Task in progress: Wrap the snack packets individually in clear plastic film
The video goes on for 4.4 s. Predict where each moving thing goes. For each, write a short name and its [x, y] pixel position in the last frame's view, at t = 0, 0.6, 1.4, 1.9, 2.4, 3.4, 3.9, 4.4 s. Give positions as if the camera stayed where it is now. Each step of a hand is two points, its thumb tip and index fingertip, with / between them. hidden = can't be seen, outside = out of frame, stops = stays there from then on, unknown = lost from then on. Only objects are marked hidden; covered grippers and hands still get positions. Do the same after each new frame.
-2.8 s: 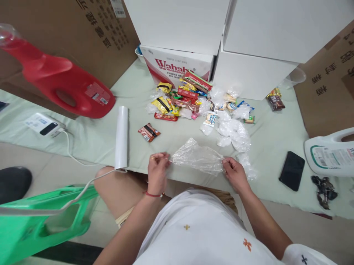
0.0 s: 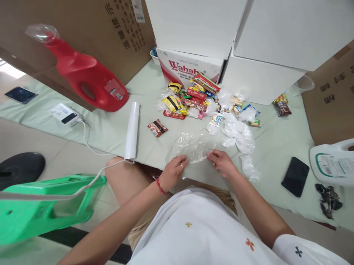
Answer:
clear plastic film sheet: [194, 147] [198, 150] [198, 155] [199, 153] [192, 150] stops
left hand: [184, 166]/[192, 161] [177, 167]/[180, 168] [193, 171]/[194, 170] [193, 164]/[194, 149] [179, 156]/[181, 144] stops
right hand: [204, 153]/[208, 159] [220, 157]/[225, 164] [223, 163]/[228, 169] [220, 160]/[217, 158] [221, 153]/[223, 151] [192, 158]/[196, 157] [196, 167]/[197, 164] [183, 164]/[187, 156]

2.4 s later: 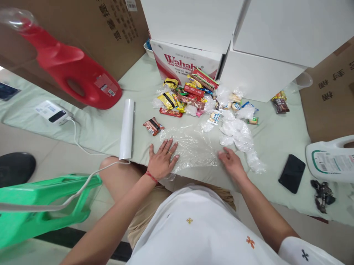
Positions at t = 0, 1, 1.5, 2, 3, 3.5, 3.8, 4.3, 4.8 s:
clear plastic film sheet: [191, 149] [189, 150] [191, 150] [190, 151] [192, 150] [191, 151] [196, 149] [202, 154] [198, 152]
left hand: [177, 155]/[179, 142] [177, 155]/[179, 143] [176, 154]/[179, 142] [176, 154]/[179, 143] [177, 154]/[179, 142] [183, 162]/[179, 143] [181, 165]/[178, 144] [191, 151]/[194, 140] [191, 149]/[194, 138]
right hand: [220, 151]/[222, 149] [191, 157]/[194, 156] [194, 166]/[196, 163] [182, 164]/[185, 155] [189, 172]/[196, 177] [209, 148]/[211, 150] [220, 142]/[222, 144] [225, 141]/[226, 143] [206, 162]/[207, 161]

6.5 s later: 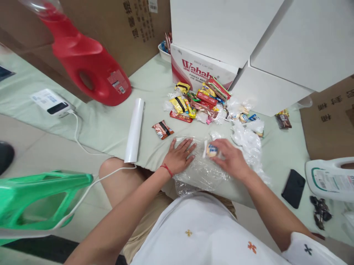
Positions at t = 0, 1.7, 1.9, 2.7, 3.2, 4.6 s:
clear plastic film sheet: [204, 166] [204, 166] [204, 166] [204, 166] [205, 163] [213, 166]
white and blue cracker packet: [211, 150] [203, 162] [203, 162] [203, 162] [203, 162] [210, 163]
white and blue cracker packet: [243, 118] hidden [244, 126] [201, 160] [204, 161] [208, 161]

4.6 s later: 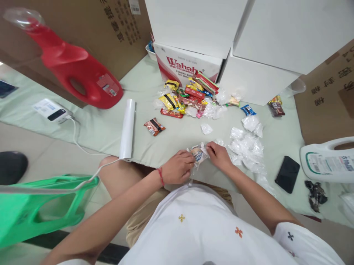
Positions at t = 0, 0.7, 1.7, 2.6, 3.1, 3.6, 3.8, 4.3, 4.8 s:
clear plastic film sheet: [198, 155] [194, 152] [201, 154] [201, 152] [204, 151] [276, 128] [274, 127] [274, 103] [278, 104]
white and blue cracker packet: [198, 155] [193, 153] [199, 154] [200, 152] [203, 151] [276, 128] [274, 127] [274, 103] [278, 104]
white and blue cracker packet: [198, 153] [193, 152] [199, 153] [200, 151] [203, 150] [276, 128] [274, 127] [274, 103] [278, 104]
left hand: [190, 170]/[193, 171] [179, 153]/[177, 152] [190, 154]/[196, 154] [198, 153]/[201, 149] [193, 165]/[195, 150] [189, 158]/[193, 156] stops
right hand: [207, 149]/[205, 151] [209, 145]/[210, 149] [207, 148]/[205, 140] [202, 152]/[203, 153] [210, 151]/[209, 150] [282, 130]/[286, 131] [276, 133]/[282, 128] [268, 106]/[269, 107] [250, 120]/[251, 119]

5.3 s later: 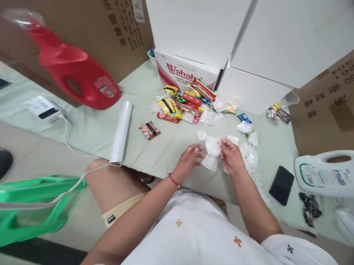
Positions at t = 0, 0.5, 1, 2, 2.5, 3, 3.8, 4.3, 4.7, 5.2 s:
clear plastic film sheet: [213, 146] [204, 159] [192, 159] [201, 159] [200, 163] [200, 165] [181, 171] [190, 166] [193, 172] [195, 170]
small folded plastic film wad: [213, 146] [207, 160] [227, 139] [216, 142] stops
left hand: [199, 150]/[201, 150] [199, 158]/[194, 160] [190, 155]/[184, 161] [181, 161]/[178, 159] [193, 165]/[196, 165] [196, 187]/[202, 186] [164, 185]/[167, 184] [173, 164]/[172, 168] [166, 162]/[166, 166] [171, 159]/[167, 163]
right hand: [219, 143]/[220, 145] [210, 157]/[210, 157] [221, 147]/[222, 138] [214, 158]/[214, 160] [212, 162]/[210, 165] [213, 155]/[211, 159] [178, 177]/[181, 167] [208, 159]/[210, 159] [221, 164]/[223, 165] [222, 154]/[223, 155]

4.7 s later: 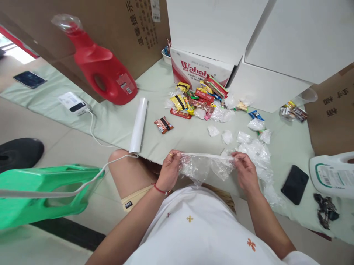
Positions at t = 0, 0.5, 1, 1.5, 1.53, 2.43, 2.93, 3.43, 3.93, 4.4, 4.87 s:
clear plastic film sheet: [205, 165] [207, 163] [192, 169] [192, 161] [191, 161] [196, 153] [204, 150] [202, 156] [202, 161] [201, 161] [198, 152]
left hand: [182, 153]/[180, 157] [186, 150]/[181, 154] [192, 150]/[189, 157] [189, 148]/[186, 154] [188, 148]/[185, 154] [173, 133]/[171, 132] [213, 158]/[208, 161] [183, 156]/[181, 157] [197, 149]/[189, 142] [194, 147]/[190, 156] unknown
right hand: [234, 158]/[235, 159] [234, 148]/[235, 150] [199, 156]/[194, 157] [205, 153]/[201, 156] [206, 153]/[201, 156] [215, 149]/[216, 152] [212, 159]/[210, 160] [223, 153]/[222, 155] [220, 158]/[219, 159] [210, 164]/[211, 148] [220, 135]/[219, 140]

